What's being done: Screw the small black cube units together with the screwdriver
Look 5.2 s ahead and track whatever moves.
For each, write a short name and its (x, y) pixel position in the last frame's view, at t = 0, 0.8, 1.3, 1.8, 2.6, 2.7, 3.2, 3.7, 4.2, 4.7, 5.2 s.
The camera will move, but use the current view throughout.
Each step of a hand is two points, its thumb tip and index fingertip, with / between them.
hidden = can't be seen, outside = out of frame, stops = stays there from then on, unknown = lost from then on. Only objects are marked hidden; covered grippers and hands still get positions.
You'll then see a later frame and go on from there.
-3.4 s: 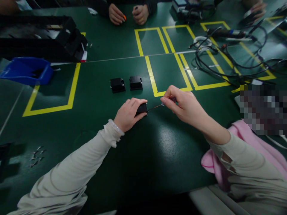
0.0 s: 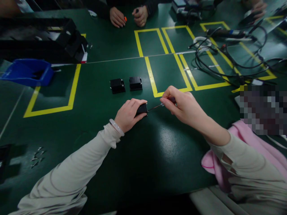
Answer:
right hand: (162, 101)/(164, 103) (162, 102)/(161, 100) (162, 100)/(158, 96) (161, 101)/(159, 100) (162, 101)/(158, 97) (162, 102)/(157, 98) (159, 105)/(156, 103) (158, 105)/(158, 105) (161, 102)/(157, 98) (161, 102)/(157, 99) (160, 103)/(159, 103)

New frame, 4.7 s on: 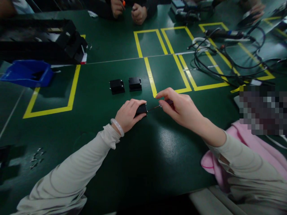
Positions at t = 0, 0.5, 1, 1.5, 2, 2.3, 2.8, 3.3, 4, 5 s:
right hand: (160, 103)/(157, 100) (159, 103)/(159, 104) (160, 104)/(157, 102) (159, 106)/(156, 102) (158, 105)/(159, 106) (160, 105)/(158, 104) (160, 104)/(158, 103) (159, 107)/(158, 106) (159, 103)/(160, 105) (158, 105)/(157, 104)

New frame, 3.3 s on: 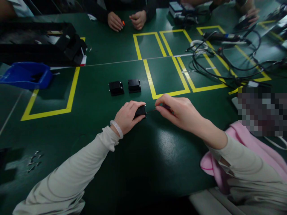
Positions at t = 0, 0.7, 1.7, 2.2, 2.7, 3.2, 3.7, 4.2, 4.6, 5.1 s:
right hand: (158, 108)/(157, 108) (158, 105)/(159, 107) (157, 107)/(156, 105) (159, 104)/(157, 103) (159, 103)/(156, 101) (159, 104)/(157, 101) (159, 105)/(156, 103) (159, 104)/(156, 100) (159, 103)/(156, 99) (158, 106)/(158, 107)

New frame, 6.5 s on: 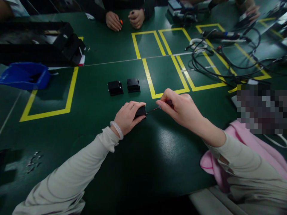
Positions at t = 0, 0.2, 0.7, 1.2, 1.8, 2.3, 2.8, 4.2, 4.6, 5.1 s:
right hand: (157, 103)/(162, 105) (159, 104)/(159, 105) (159, 105)/(158, 103) (159, 104)/(156, 101) (157, 105)/(157, 105) (157, 103)/(158, 103) (157, 104)/(158, 106) (158, 103)/(157, 103) stops

